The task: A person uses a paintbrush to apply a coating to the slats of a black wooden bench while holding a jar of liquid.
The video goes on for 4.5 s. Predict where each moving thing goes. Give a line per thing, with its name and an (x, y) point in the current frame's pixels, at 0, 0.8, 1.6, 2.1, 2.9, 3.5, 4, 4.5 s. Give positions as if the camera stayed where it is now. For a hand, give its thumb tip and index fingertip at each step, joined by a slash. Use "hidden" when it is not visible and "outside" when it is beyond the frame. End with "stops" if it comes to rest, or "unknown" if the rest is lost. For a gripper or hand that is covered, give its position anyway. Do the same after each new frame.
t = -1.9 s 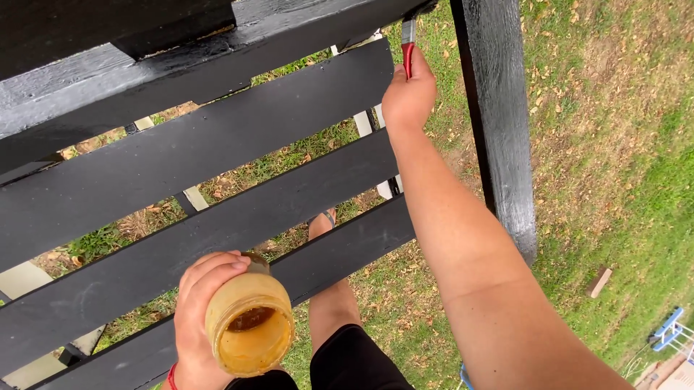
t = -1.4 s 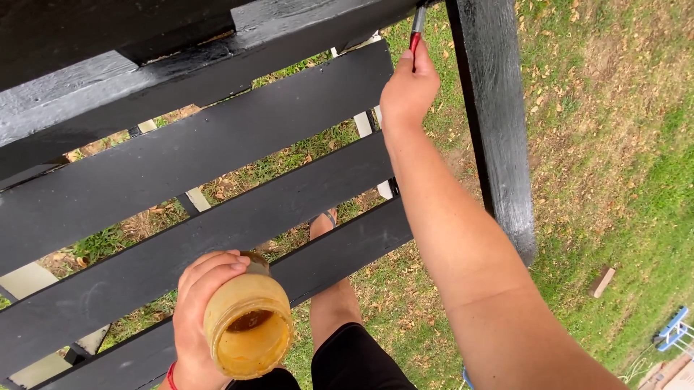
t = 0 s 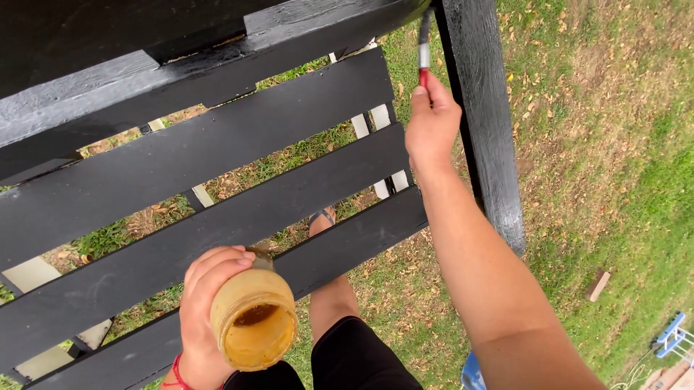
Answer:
red-handled paintbrush: (424, 74) (412, 42) (405, 49) (409, 48) (406, 44) (414, 72) (406, 78) (389, 60)
glass jar of amber varnish: (253, 313) (252, 310) (258, 298) (268, 299) (273, 291) (271, 292) (275, 293) (267, 290)
left hand: (268, 307)/(248, 265) (264, 304)/(247, 266) (272, 294)/(254, 255) (281, 297)/(264, 257) (294, 293)/(269, 248) (293, 311)/(267, 252) (293, 298)/(272, 253) (276, 283)/(262, 249)
right hand: (420, 89)/(420, 71) (422, 43)/(398, 59) (410, 59)/(388, 69) (411, 56)/(395, 67) (402, 53)/(396, 58) (413, 83)/(405, 76) (407, 84)/(396, 84) (393, 69)/(380, 71)

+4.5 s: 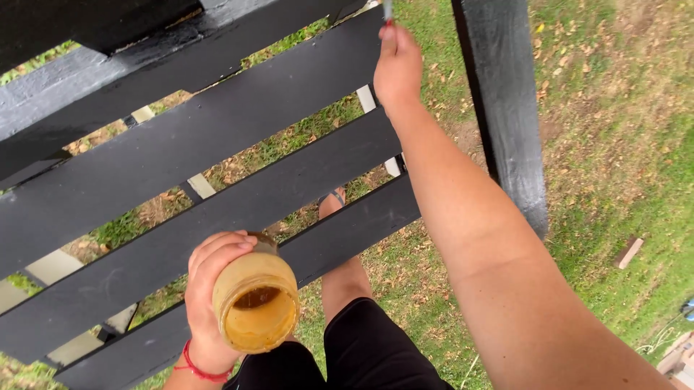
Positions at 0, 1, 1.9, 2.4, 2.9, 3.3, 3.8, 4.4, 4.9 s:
red-handled paintbrush: (388, 19) (424, 42) (409, 7) (384, 175) (454, 334) outside (234, 363) (264, 352) (337, 257)
glass jar of amber varnish: (255, 296) (238, 303) (244, 304) (233, 295) (211, 298) (189, 329) (198, 322) (214, 311) (239, 279)
left hand: (264, 288)/(249, 252) (250, 298)/(230, 257) (260, 296)/(238, 259) (262, 291)/(210, 249) (219, 284)/(169, 262) (190, 312)/(148, 293) (193, 309)/(159, 284) (217, 293)/(175, 274) (244, 270)/(201, 243)
right hand: (393, 31)/(379, 34) (424, 53)/(411, 45) (398, 20)/(400, 22) (408, 203)/(385, 195) (454, 376)/(457, 360) outside/(230, 380) (220, 375)/(228, 331) (264, 380)/(271, 322) (365, 229)/(340, 238)

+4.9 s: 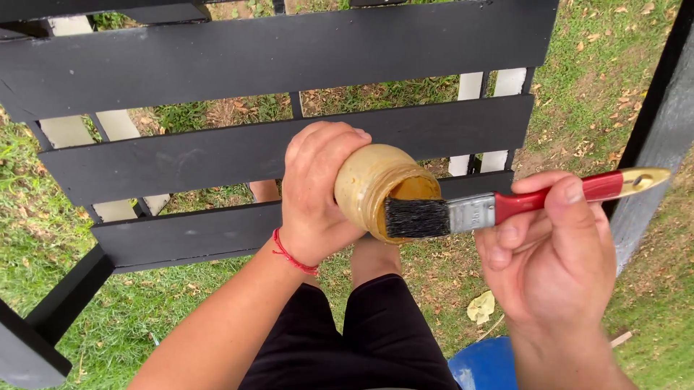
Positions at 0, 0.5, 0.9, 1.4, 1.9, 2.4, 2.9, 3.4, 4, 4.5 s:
red-handled paintbrush: (510, 206) (556, 237) (600, 205) (625, 43) (563, 52) (499, 53) (590, 66) (610, 64) (600, 45) (588, 50)
glass jar of amber varnish: (385, 193) (416, 185) (410, 185) (347, 191) (370, 192) (377, 200) (365, 214) (363, 215) (359, 215) (355, 220)
left hand: (389, 187)/(367, 142) (424, 183)/(404, 135) (426, 195)/(405, 134) (367, 214)/(344, 150) (390, 216)/(370, 148) (393, 219)/(376, 158) (397, 215)/(375, 168) (393, 218)/(372, 170) (393, 215)/(368, 168) (389, 219)/(364, 175)
right hand: (570, 186)/(522, 188) (608, 259)/(585, 251) (620, 233)/(641, 185) (589, 72)/(602, 48) (542, 78)/(539, 60) (492, 81)/(485, 67) (592, 45)/(598, 26) (615, 31)/(611, 16) (588, 39)/(603, 7) (582, 63)/(585, 39)

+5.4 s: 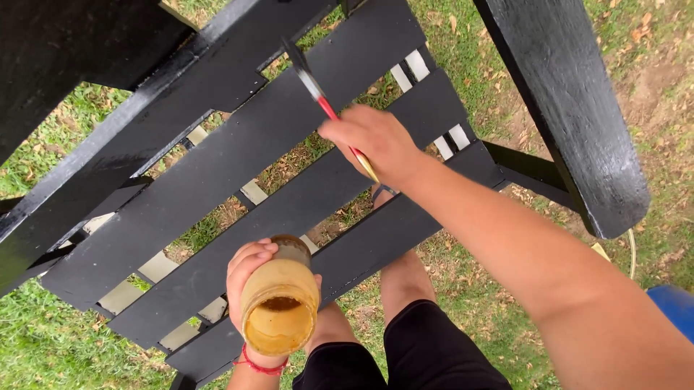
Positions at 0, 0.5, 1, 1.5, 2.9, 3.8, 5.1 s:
red-handled paintbrush: (326, 107) (370, 113) (356, 45) hidden hidden (335, 51) hidden
glass jar of amber varnish: (280, 298) (276, 293) (268, 296) (264, 298) (269, 292) (276, 293) (276, 299)
left hand: (321, 279)/(269, 256) (318, 278)/(263, 252) (311, 278)/(258, 255) (306, 279)/(253, 257) (312, 273)/(260, 250) (319, 276)/(268, 252) (318, 282)/(268, 257)
right hand: (336, 135)/(325, 135) (395, 184)/(355, 137) (359, 57)/(360, 74) (409, 8)/(392, 11) (397, 5)/(401, 34) (339, 57)/(348, 77) (399, 38)/(389, 50)

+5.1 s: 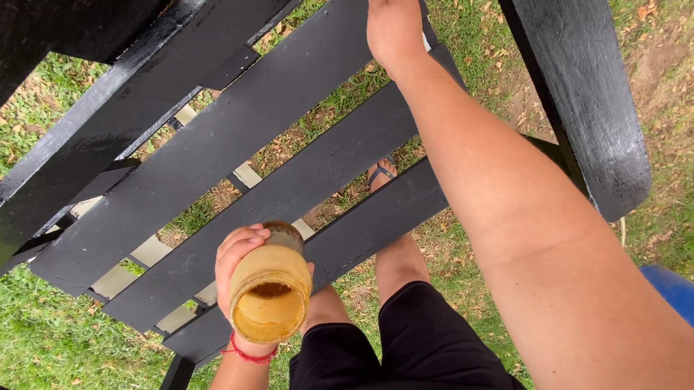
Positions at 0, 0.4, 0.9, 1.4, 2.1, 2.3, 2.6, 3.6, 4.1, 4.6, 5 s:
red-handled paintbrush: hidden (355, 22) (336, 38) (358, 19) outside outside hidden hidden outside outside (391, 10)
glass jar of amber varnish: (270, 285) (268, 285) (261, 288) (252, 287) (264, 286) (270, 286) (265, 286) (264, 286) (257, 286) (252, 287) (254, 292)
left hand: (314, 267)/(261, 243) (312, 269)/(258, 244) (305, 270)/(249, 245) (298, 268)/(241, 243) (310, 268)/(253, 242) (313, 271)/(259, 242) (309, 268)/(254, 244) (307, 270)/(252, 243) (304, 267)/(246, 242) (298, 270)/(240, 244) (298, 274)/(240, 248)
right hand: (397, 9)/(386, 22) (366, 25)/(365, 41) (346, 49)/(359, 64) outside outside/(406, 2) outside outside/(391, 5) outside/(417, 2) (404, 12)/(398, 16) (394, 12)/(388, 22) (389, 20)/(385, 15)

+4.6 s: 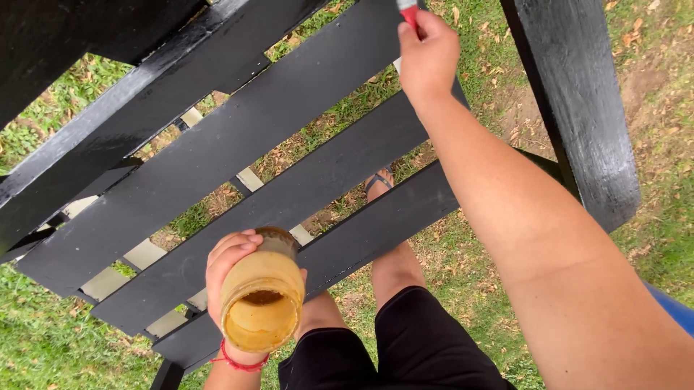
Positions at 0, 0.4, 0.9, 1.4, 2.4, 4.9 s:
red-handled paintbrush: (410, 14) (401, 27) (414, 11) (373, 31) (399, 41) outside
left hand: (307, 275)/(252, 248) (307, 279)/(252, 253) (307, 279)/(255, 254) (306, 276)/(253, 252) (294, 280)/(255, 254) unknown
right hand: (403, 29)/(397, 37) (399, 36)/(395, 31) (412, 21)/(406, 20) (375, 40)/(375, 44) (395, 50)/(386, 48) unknown

